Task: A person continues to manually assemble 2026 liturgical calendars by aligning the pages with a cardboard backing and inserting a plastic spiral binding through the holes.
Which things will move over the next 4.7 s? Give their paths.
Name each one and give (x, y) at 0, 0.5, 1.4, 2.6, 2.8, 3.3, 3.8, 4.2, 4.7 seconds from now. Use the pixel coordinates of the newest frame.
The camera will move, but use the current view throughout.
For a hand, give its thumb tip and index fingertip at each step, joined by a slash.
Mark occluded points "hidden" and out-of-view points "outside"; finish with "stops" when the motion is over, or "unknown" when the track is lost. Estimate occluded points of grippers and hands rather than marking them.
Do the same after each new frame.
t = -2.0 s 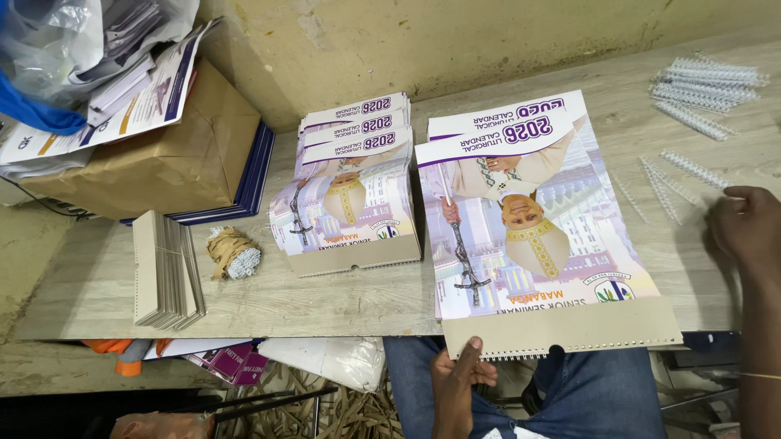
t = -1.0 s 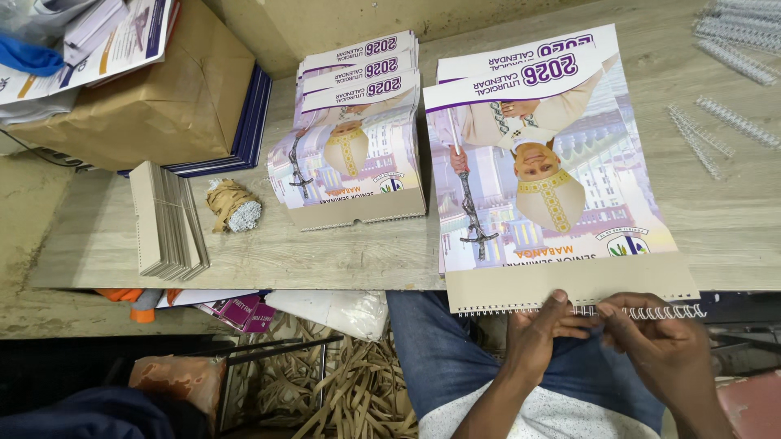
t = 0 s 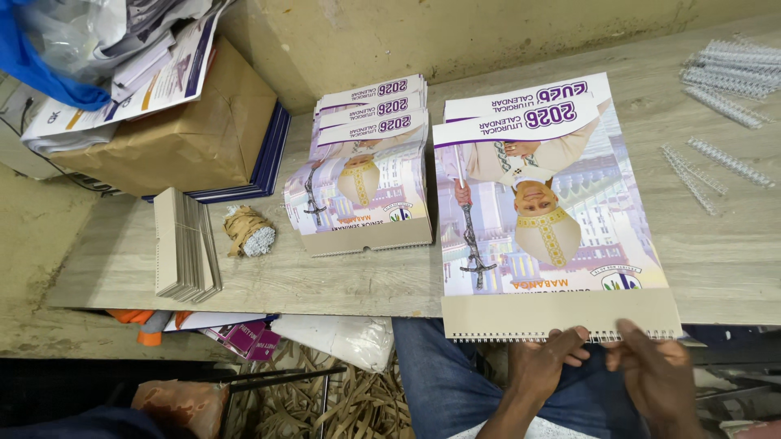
2026 calendar with cardboard strip: (545, 219) (547, 218) (549, 190) (366, 188) stops
white spiral binding: (628, 335) (611, 334) (522, 299) (405, 250) stops
left hand: (586, 336)/(585, 360) (577, 328)/(579, 340) (459, 198)/(460, 184) (559, 323)/(549, 287) (586, 318)/(576, 294) (571, 281)/(573, 289) (551, 287)/(578, 274) (589, 306)/(592, 287) (582, 279)/(579, 281)
right hand: (623, 332)/(614, 353) (676, 337)/(648, 337) (547, 319)/(534, 352) (423, 395)/(412, 394) (526, 389)/(516, 400) (682, 335)/(662, 348) (664, 325)/(671, 297) (657, 314)/(661, 290) (660, 304)/(674, 277)

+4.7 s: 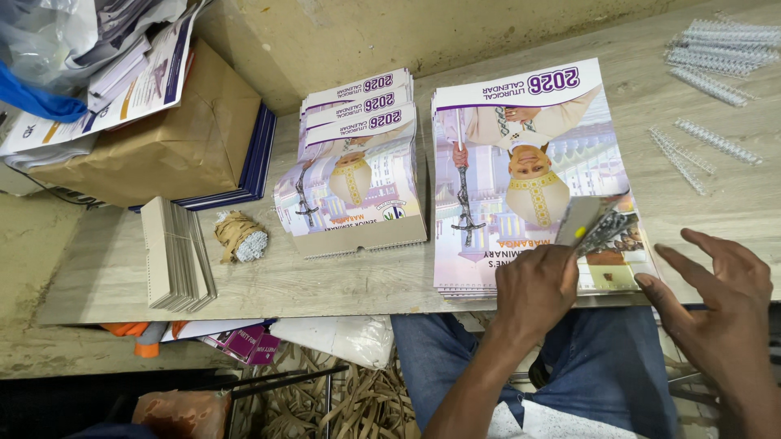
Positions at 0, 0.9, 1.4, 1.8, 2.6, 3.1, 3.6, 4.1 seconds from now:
2026 liturgical calendar pages: (532, 180) (532, 180) (530, 183) (526, 182) (528, 182) (531, 187) (546, 133) (547, 159)
left hand: (571, 264)/(568, 266) (562, 258)/(557, 258) (565, 265)/(560, 259) (551, 250)/(546, 254) (583, 276)/(565, 263) (536, 269)/(507, 238) (425, 186)/(425, 186) (406, 184)/(446, 195)
right hand: (648, 283)/(661, 256) (602, 287)/(614, 284) (592, 256)/(603, 253) (616, 236)/(610, 229) (594, 241)/(624, 266) (635, 157)/(585, 218) (633, 160)/(621, 138) (625, 180)/(616, 163)

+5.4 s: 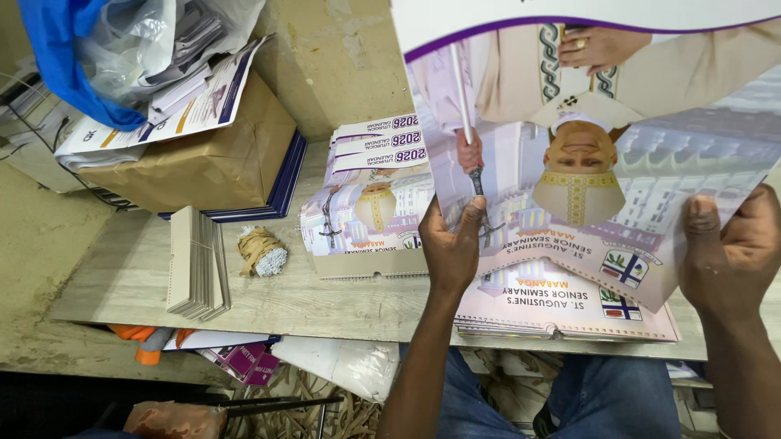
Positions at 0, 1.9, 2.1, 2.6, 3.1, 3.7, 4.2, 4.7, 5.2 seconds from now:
2026 liturgical calendar pages: (586, 140) (546, 254) (544, 256) (539, 257) (538, 256) (541, 254) stops
punched cardboard strip: hidden (712, 230) (591, 336) (563, 349) (556, 346) (570, 348) stops
white spiral binding: (688, 219) (688, 219) (688, 219) (688, 219) (688, 219) (692, 186) (696, 198) (653, 203) (706, 198)
white spiral binding: (701, 215) (701, 215) (701, 215) (701, 215) (701, 215) (698, 187) (699, 218) (701, 259) (703, 321)
left hand: (481, 205)/(469, 187) (479, 346)/(489, 351) (459, 350)/(477, 361) (451, 357)/(463, 383) (464, 362)/(474, 366) (461, 363)/(468, 362) (464, 362)/(469, 360) stops
right hand: (703, 206)/(713, 199) (773, 288)/outside (659, 374)/(633, 311) (624, 380)/(595, 325) (615, 383)/(591, 324) (704, 195)/(701, 191) (695, 184)/(687, 198) (659, 218)/(659, 215) (712, 185)/(708, 191)

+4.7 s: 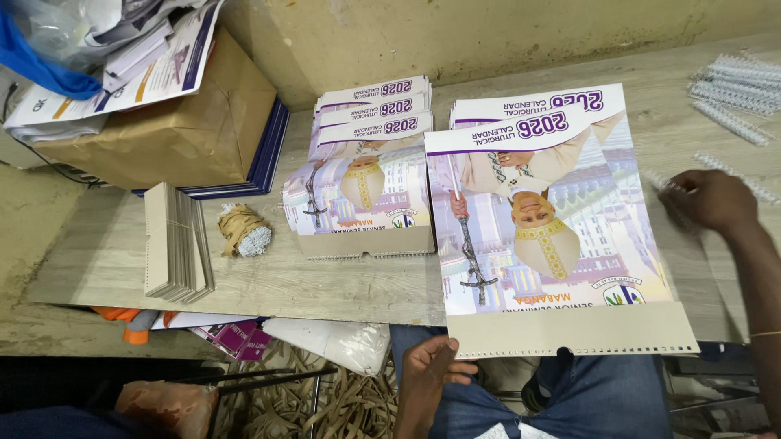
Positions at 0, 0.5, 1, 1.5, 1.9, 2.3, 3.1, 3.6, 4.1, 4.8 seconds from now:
white spiral binding: (661, 182) (719, 177) outside (501, 362) (495, 364) (495, 359) (503, 354) (503, 356) (503, 350) (492, 346)
white spiral binding: hidden (713, 307) (713, 307) (713, 307) (713, 307) (713, 307) (713, 307) (713, 307) (713, 307) (714, 284)
white spiral binding: (739, 263) (755, 323) stops
left hand: (455, 347)/(458, 339) (455, 348)/(458, 340) (456, 346)/(462, 345) (460, 348)/(462, 338) (458, 347)/(467, 351) (468, 362)/(469, 345) (468, 357)/(468, 346) (478, 358)/(486, 354) (472, 342)/(464, 372) (480, 339)/(494, 346)
right hand: (667, 197)/(666, 194) (726, 162)/(721, 168) (763, 278)/(774, 310) (483, 377)/(481, 371) (483, 371)/(478, 396) (482, 369)/(498, 365) (496, 361)/(495, 373) (542, 356)/(537, 373) (538, 338)/(572, 385) (699, 270)/(707, 316)

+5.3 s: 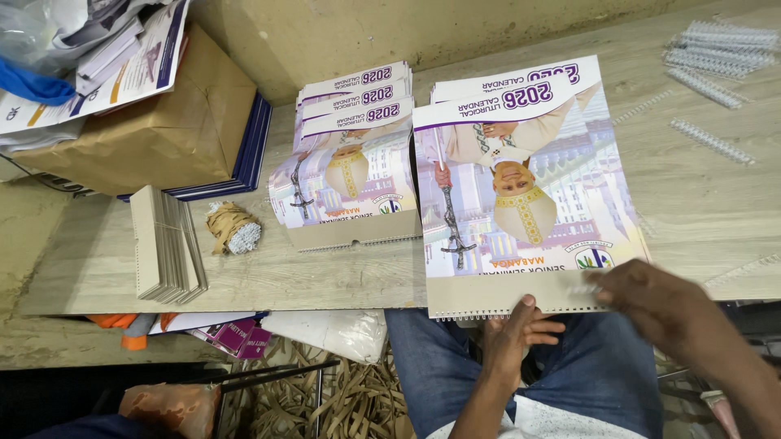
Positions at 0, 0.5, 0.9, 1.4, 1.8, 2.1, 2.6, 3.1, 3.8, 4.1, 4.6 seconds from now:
2026 liturgical calendar pages: (522, 202) (523, 202) (521, 202) (524, 200) (526, 199) (524, 207) (518, 207) (516, 210) (523, 205) (513, 162) (514, 153)
punched cardboard strip: (532, 293) (539, 290) (541, 290) (542, 286) (547, 285) (545, 293) (527, 294) (526, 296) (536, 289) (522, 222) (522, 205)
white spiral binding: (476, 316) (478, 315) (479, 316) (481, 314) (487, 315) (486, 324) (469, 316) (468, 319) (475, 308) (472, 225) (473, 204)
white spiral binding: (591, 288) (578, 315) (585, 306) (604, 304) (613, 298) (611, 307) (587, 314) (585, 314) (589, 300) (578, 199) (576, 182)
left hand: (533, 304)/(551, 322) (537, 296)/(553, 325) (536, 295)/(566, 325) (562, 313)/(564, 318) (565, 310)/(556, 329) (560, 315)/(563, 319) (550, 314)/(554, 331) (555, 315)/(556, 325) (562, 307)/(570, 315) (555, 318)/(557, 317) (546, 312)/(551, 315)
right hand: (614, 316)/(593, 303) (595, 340)/(569, 328) (592, 327)/(570, 316) (561, 364)/(593, 385) (578, 312)/(582, 318) (587, 302)/(574, 324) (629, 307)/(622, 308) (614, 307)/(616, 322) (604, 313)/(583, 300) (612, 198)/(607, 203) (618, 179)/(611, 184)

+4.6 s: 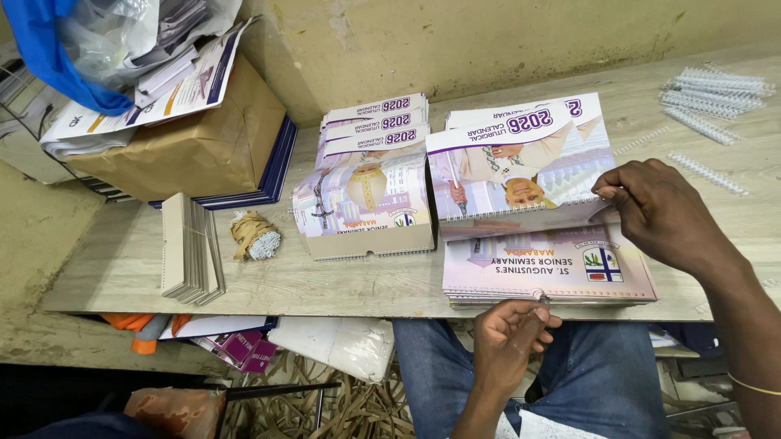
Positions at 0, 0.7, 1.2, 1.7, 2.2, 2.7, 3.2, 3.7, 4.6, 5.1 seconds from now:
2026 liturgical calendar pages: (519, 174) (532, 227) (528, 241) (359, 156) (369, 193) stops
punched cardboard strip: (525, 221) (549, 308) (529, 321) (359, 234) (371, 242) stops
white spiral binding: (480, 217) (485, 332) (468, 335) (316, 255) (339, 257) stops
white spiral binding: (574, 200) (600, 330) (572, 355) (397, 247) (404, 252) stops
2026 liturgical calendar pages: (547, 266) (547, 266) (547, 266) (547, 266) (547, 266) (547, 266) (547, 266) (547, 266) (533, 193) (533, 193)
left hand: (546, 316)/(550, 320) (478, 333)/(479, 340) (455, 324)/(465, 333) (313, 258)/(312, 258) (335, 271)/(345, 283) (583, 308)/(572, 283) (580, 298)/(565, 294) (579, 302)/(570, 275) (587, 299)/(570, 278) (575, 293)/(566, 273)
right hand: (611, 198)/(605, 202) (601, 342)/(603, 340) (586, 344)/(568, 391) (413, 240)/(412, 257) (410, 290)/(409, 288) (522, 377)/(508, 386) (642, 329)/(626, 326) (640, 302)/(646, 283) (664, 283)/(659, 255) (602, 286)/(600, 259)

